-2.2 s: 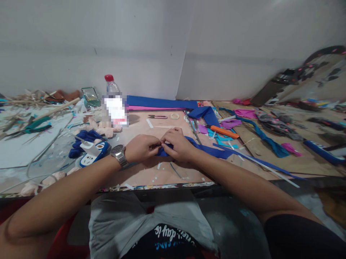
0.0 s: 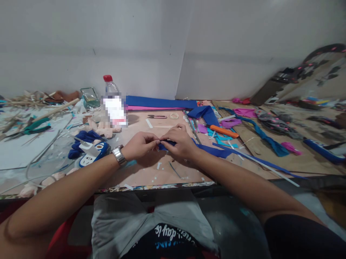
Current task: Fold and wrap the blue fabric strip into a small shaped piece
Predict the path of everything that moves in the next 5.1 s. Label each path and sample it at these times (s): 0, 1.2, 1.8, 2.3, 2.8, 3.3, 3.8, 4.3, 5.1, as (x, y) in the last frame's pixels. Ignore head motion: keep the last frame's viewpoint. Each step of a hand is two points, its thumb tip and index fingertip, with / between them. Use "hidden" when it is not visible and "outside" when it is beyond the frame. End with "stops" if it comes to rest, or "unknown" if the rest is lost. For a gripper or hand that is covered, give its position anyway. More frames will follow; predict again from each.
right hand: (161, 142)/(160, 142) (162, 142)/(162, 143) (161, 143)/(161, 144) (162, 145)/(161, 146) (161, 143)/(161, 145) (158, 151)/(162, 145) (159, 146)/(162, 145) stops

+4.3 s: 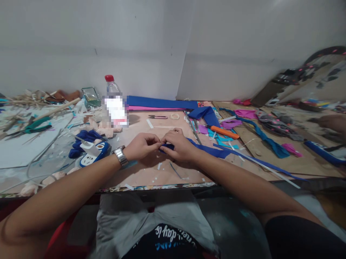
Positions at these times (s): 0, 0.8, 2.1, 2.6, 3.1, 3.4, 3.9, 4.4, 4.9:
left hand: (162, 144)/(160, 148) (160, 145)/(160, 147) (161, 141)/(158, 143) (160, 139)/(158, 140) (160, 139)/(160, 140) (160, 139)/(159, 140) (161, 140)/(160, 141) stops

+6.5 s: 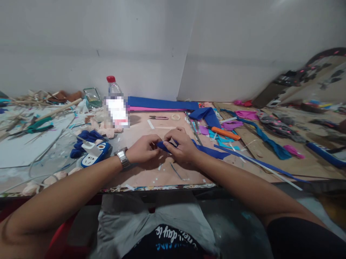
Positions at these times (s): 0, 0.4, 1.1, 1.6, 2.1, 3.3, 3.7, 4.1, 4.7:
left hand: (159, 150)/(161, 149) (156, 149)/(160, 146) (163, 141)/(161, 142) (164, 140)/(162, 144) (164, 140)/(162, 144) (162, 144)/(163, 144) (163, 140)/(162, 140) stops

